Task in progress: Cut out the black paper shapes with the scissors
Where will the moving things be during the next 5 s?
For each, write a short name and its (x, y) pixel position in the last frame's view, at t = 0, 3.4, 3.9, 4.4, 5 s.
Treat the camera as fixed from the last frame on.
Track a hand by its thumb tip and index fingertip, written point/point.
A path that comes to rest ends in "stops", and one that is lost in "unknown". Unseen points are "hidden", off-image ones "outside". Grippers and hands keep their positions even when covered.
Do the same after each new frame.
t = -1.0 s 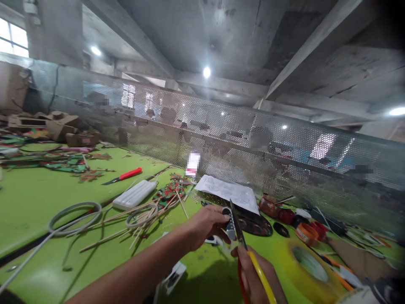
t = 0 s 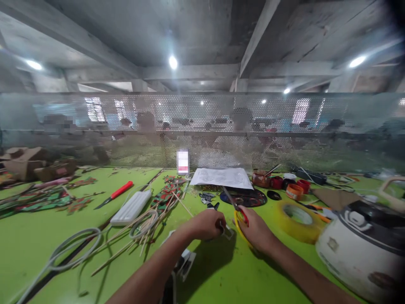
red and yellow scissors: (238, 215) hidden hidden (230, 191) (242, 209)
white printed paper sheet: (221, 177) (220, 156) (222, 160) (228, 173) (224, 178)
black paper shape with white border: (222, 227) (215, 218) stops
left hand: (217, 234)/(226, 232) (207, 152)/(210, 154) (208, 153)/(210, 154) (210, 159)/(210, 161) (235, 208)/(233, 199)

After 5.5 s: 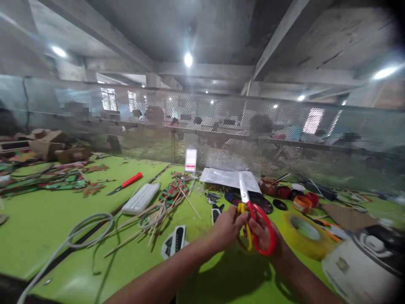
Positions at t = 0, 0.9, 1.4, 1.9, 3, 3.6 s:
red and yellow scissors: (251, 215) (254, 226) (258, 227) (260, 223) (258, 223) (249, 216)
black paper shape with white border: (216, 215) (216, 215) (216, 215) (216, 215) (214, 217) (219, 231)
left hand: (248, 216)/(244, 221) (174, 256)/(166, 264) (178, 272)/(168, 270) (223, 241)/(217, 233) (222, 205)/(224, 210) (236, 220)/(231, 219)
right hand: (245, 222)/(244, 212) (243, 230)/(245, 214) (244, 222)/(247, 210) (247, 216)/(248, 207) (246, 219)/(248, 207) (239, 212)/(241, 204)

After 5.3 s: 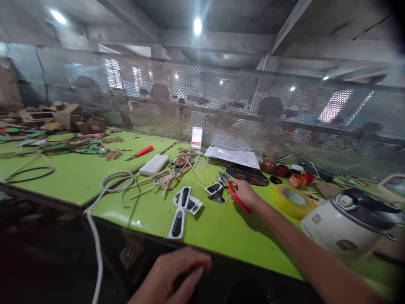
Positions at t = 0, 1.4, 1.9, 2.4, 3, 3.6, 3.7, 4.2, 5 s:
red and yellow scissors: (234, 192) (258, 191) stops
white water bottle with grey lid: (347, 225) (347, 225) (347, 225) (347, 225) (347, 225) (347, 225) (347, 225) (339, 223) (343, 221)
black paper shape with white border: (213, 189) (218, 187) (217, 185) (226, 182) (229, 181) (228, 177) (227, 175) stops
black oval paper cutout: (217, 199) (217, 199) (223, 204) (238, 177) (232, 178) hidden hidden hidden hidden
right hand: (227, 189)/(226, 184) (222, 201)/(224, 197) (226, 200)/(228, 200) (240, 177)/(239, 175) (238, 180)/(236, 177) (323, 234)/(324, 231) (368, 247)/(385, 248) (335, 196)/(392, 202) (350, 206)/(380, 200)

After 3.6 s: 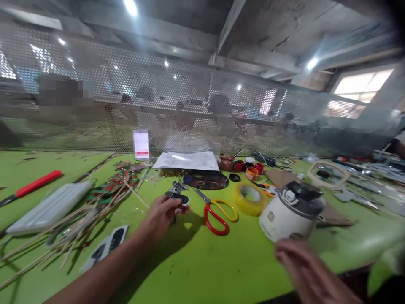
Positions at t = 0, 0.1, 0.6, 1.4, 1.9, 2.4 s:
white water bottle with grey lid: (291, 215) (291, 215) (289, 217) (292, 216) (261, 246) (265, 258)
right hand: (282, 250)/(282, 244) (317, 246)/(324, 235) (283, 195)/(319, 188) (296, 204)/(313, 188) (266, 233)/(299, 201) (278, 253)/(311, 219)

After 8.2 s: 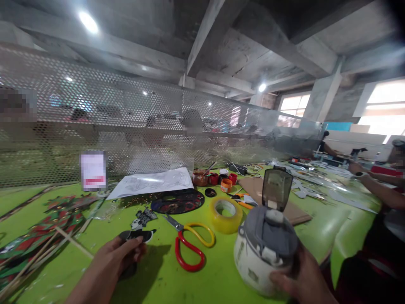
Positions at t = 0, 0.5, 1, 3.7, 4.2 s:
white water bottle with grey lid: hidden (265, 235) hidden (220, 166) (220, 166)
black paper shape with white border: (138, 238) (137, 237) (137, 237) (133, 235) (114, 229)
left hand: (148, 237)/(142, 248) (147, 238)/(140, 242) (146, 235)/(141, 242) (141, 233)/(137, 243) (121, 225)/(119, 230)

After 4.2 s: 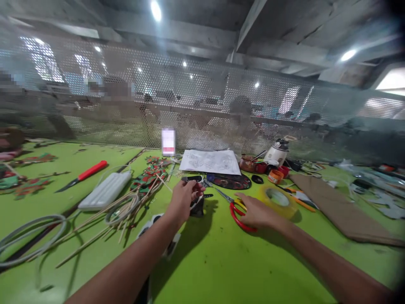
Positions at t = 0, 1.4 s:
black paper shape with white border: (194, 182) (220, 193)
left hand: (197, 180)/(196, 183) (222, 193)/(220, 195)
right hand: (241, 215)/(236, 196) (236, 212)/(222, 210)

